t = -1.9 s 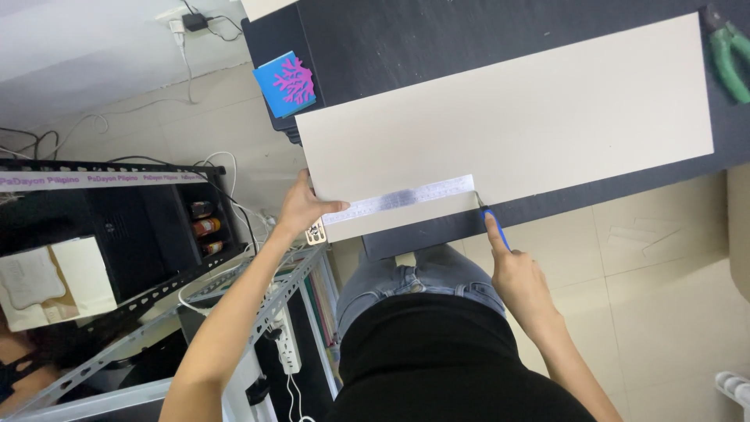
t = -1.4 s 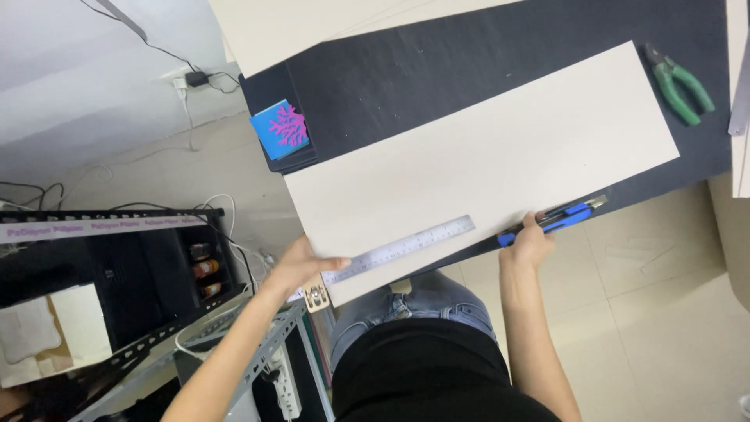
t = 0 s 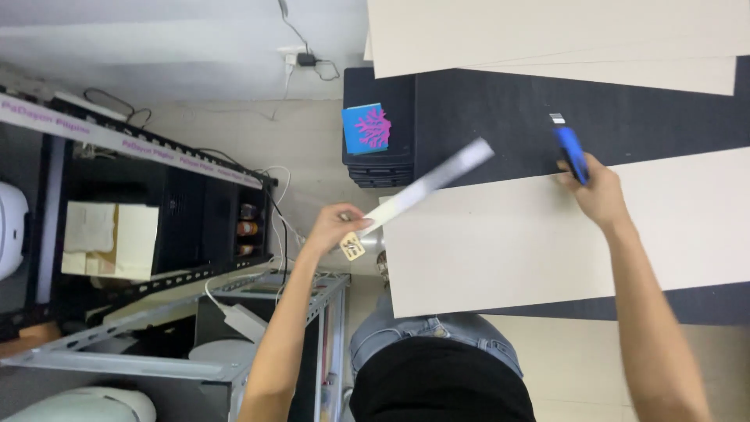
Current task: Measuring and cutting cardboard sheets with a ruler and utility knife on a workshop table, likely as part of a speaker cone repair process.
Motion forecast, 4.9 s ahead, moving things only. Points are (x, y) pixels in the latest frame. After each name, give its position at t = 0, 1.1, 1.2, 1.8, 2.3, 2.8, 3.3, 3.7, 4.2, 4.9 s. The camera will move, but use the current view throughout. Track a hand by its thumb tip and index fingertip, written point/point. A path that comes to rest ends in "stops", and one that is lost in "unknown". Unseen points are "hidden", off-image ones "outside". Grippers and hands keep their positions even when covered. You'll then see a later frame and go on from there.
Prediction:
blue utility knife: (571, 150) (538, 217) (537, 218) (589, 246) (561, 293) (560, 320) outside outside outside outside
steel ruler with brass stop: (416, 192) (443, 204) (444, 205) (462, 250) (470, 286) (467, 287) (420, 239) (423, 173) (429, 79) (416, 29)
long cardboard sheet: (586, 232) (576, 233) (576, 233) (576, 233) (576, 233) (576, 233) (539, 224) (578, 143) (535, 29) (535, 29)
long cardboard sheet: (633, 74) (633, 74) (633, 74) (633, 74) (633, 74) (633, 74) (633, 74) (633, 74) (616, 76) (579, 74)
left hand: (371, 224)/(366, 220) (401, 206)/(394, 203) (401, 206)/(394, 204) (425, 249)/(382, 191) (424, 286)/(397, 247) (417, 287)/(399, 247) (374, 244)/(360, 233) (362, 184)/(349, 179) (379, 59)/(364, 49) (403, 48)/(397, 55)
right hand: (562, 177)/(564, 170) (546, 242)/(540, 209) (548, 245)/(539, 213) (586, 249)/(610, 225) (563, 322)/(566, 292) (576, 354)/(565, 312) (712, 239)/(731, 255) outside (727, 69)/outside (718, 85)/(745, 80)

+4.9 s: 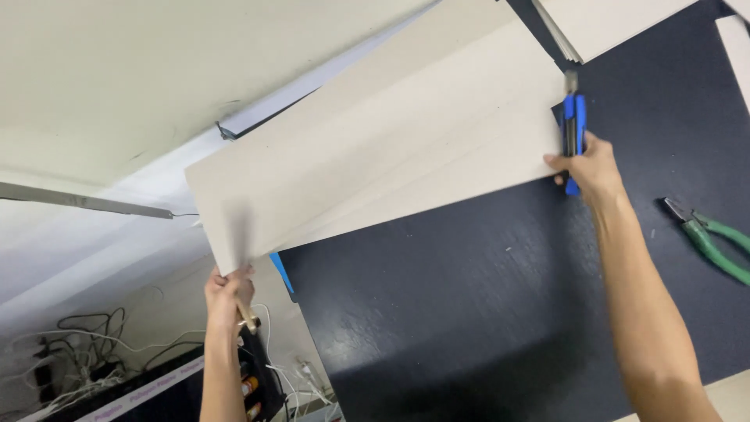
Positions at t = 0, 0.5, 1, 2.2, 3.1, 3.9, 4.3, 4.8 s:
blue utility knife: (573, 131) (622, 196) (699, 290) outside outside outside stops
steel ruler with brass stop: (239, 252) (252, 229) (255, 322) (409, 307) (677, 262) stops
plain steel ruler: hidden hidden hidden outside outside (550, 352) stops
long cardboard sheet: (422, 191) (417, 252) (473, 295) (459, 348) stops
left hand: (243, 264)/(242, 269) (239, 267)/(242, 269) (235, 359)/(243, 360) (421, 367)/(421, 361) outside outside outside outside
right hand: (546, 158)/(565, 146) (590, 224)/(604, 203) (668, 283)/(677, 270) outside outside outside outside outside

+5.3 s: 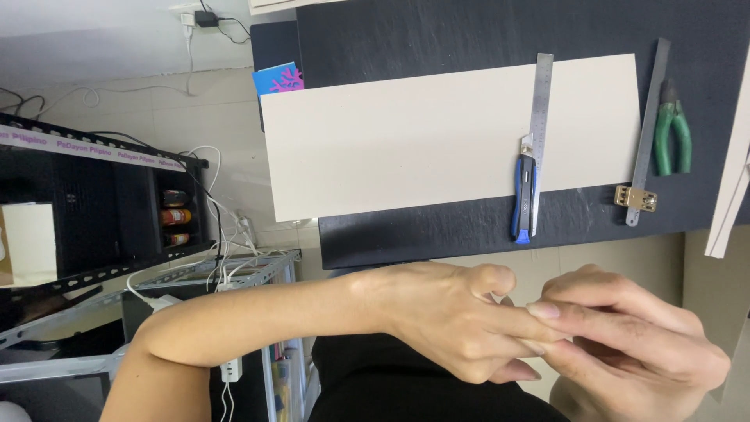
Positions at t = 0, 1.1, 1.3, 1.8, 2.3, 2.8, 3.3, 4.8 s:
blue utility knife: (524, 192) (524, 192) (524, 192) (524, 192) (526, 191) (545, 187) (531, 189) (506, 198)
plain steel ruler: (539, 138) (539, 138) (539, 138) (539, 138) (539, 138) (545, 133) (533, 131) (485, 128)
long cardboard sheet: (454, 138) (454, 138) (454, 138) (454, 138) (454, 138) (464, 125) (459, 133) (462, 132)
left hand: (544, 385)/(493, 331) (525, 389)/(473, 344) (516, 388)/(469, 343) (484, 344)/(458, 315) (432, 259)/(468, 262) (469, 207)/(476, 159) (473, 184)/(466, 147) (478, 192)/(476, 115)
right hand: (535, 335)/(550, 303) (512, 326)/(529, 303) (508, 330)/(523, 308) (530, 223)/(520, 254) (516, 224)/(517, 216) (535, 210)/(549, 197) (512, 212)/(533, 205) (507, 230)/(509, 198)

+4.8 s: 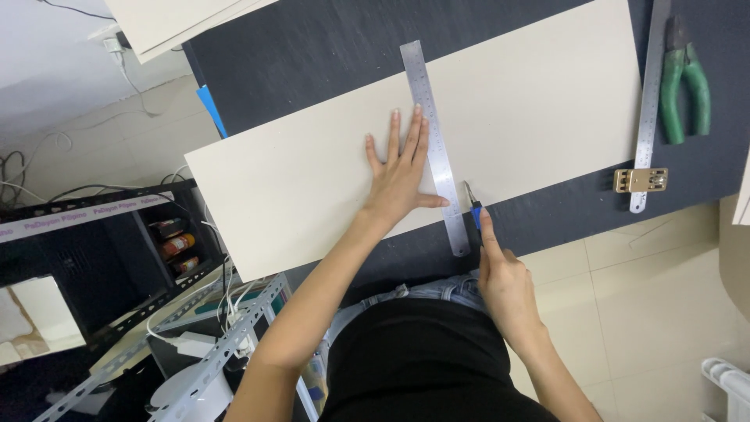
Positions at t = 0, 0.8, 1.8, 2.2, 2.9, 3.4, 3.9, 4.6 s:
blue utility knife: (477, 218) (481, 218) (480, 218) (480, 219) (481, 218) (480, 219) (483, 199) (433, 87)
plain steel ruler: (435, 149) (443, 136) (443, 135) (443, 136) (443, 136) (443, 137) (442, 140) (436, 148)
right hand: (484, 254)/(482, 216) (493, 265)/(480, 214) (491, 263)/(480, 214) (490, 263)/(480, 214) (488, 263)/(480, 213) (490, 263)/(480, 214) (498, 232)/(485, 180) (450, 120)/(437, 78)

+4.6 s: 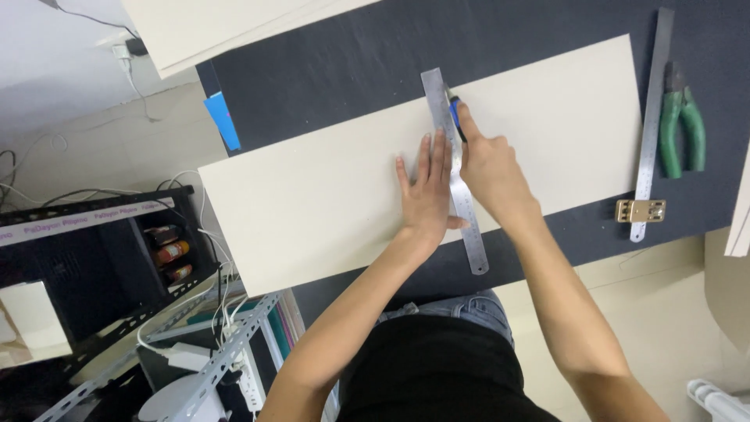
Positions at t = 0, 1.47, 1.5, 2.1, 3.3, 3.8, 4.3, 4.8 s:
blue utility knife: (456, 115) (495, 192) (491, 147) (474, 179) (397, 278) (405, 277) stops
plain steel ruler: (455, 172) (455, 174) (456, 174) (455, 174) (345, 206) (369, 189) stops
long cardboard sheet: (424, 165) (421, 168) (423, 169) (425, 169) (334, 196) (337, 189) stops
left hand: (462, 227)/(447, 144) (462, 227)/(446, 146) (461, 227)/(446, 146) (464, 227)/(447, 146) (363, 260)/(332, 181) (384, 247)/(359, 164) stops
right hand: (470, 147)/(458, 106) (509, 223)/(499, 189) (500, 186)/(495, 146) (481, 218)/(468, 174) (403, 313)/(400, 274) (410, 316)/(401, 271) (415, 319)/(402, 271) (416, 319)/(403, 270)

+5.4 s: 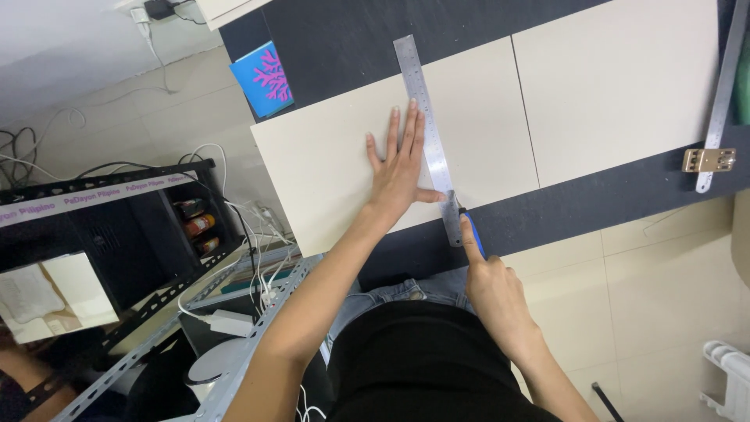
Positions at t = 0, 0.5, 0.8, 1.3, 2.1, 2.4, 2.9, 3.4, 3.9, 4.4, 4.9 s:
blue utility knife: (470, 229) (469, 229) (468, 229) (438, 90) (461, 157) (422, 94) (463, 246) (416, 101) (464, 257) (557, 163) (527, 155)
plain steel ruler: (431, 141) (431, 142) (430, 141) (431, 142) (429, 143) (430, 144) (427, 143) (428, 148) (430, 145) (425, 155) (425, 155)
long cardboard sheet: (400, 143) (399, 143) (399, 142) (397, 148) (389, 150) (392, 153) (389, 152) (391, 157) (356, 166) (350, 169) (320, 194)
left hand: (442, 204)/(422, 116) (441, 205)/(422, 116) (442, 205)/(421, 117) (439, 202)/(420, 117) (436, 200)/(419, 117) (438, 201)/(419, 118) (439, 201)/(418, 115) (438, 203)/(417, 119) (440, 200)/(418, 117) (314, 199)/(285, 187) (268, 217)/(240, 207)
right hand: (480, 272)/(466, 224) (479, 272)/(466, 224) (478, 271)/(467, 224) (445, 134)/(437, 88) (468, 192)/(460, 149) (430, 125)/(427, 82) (473, 252)/(455, 209) (422, 131)/(415, 86) (474, 286)/(464, 246) (513, 201)/(550, 201) (490, 199)/(536, 182)

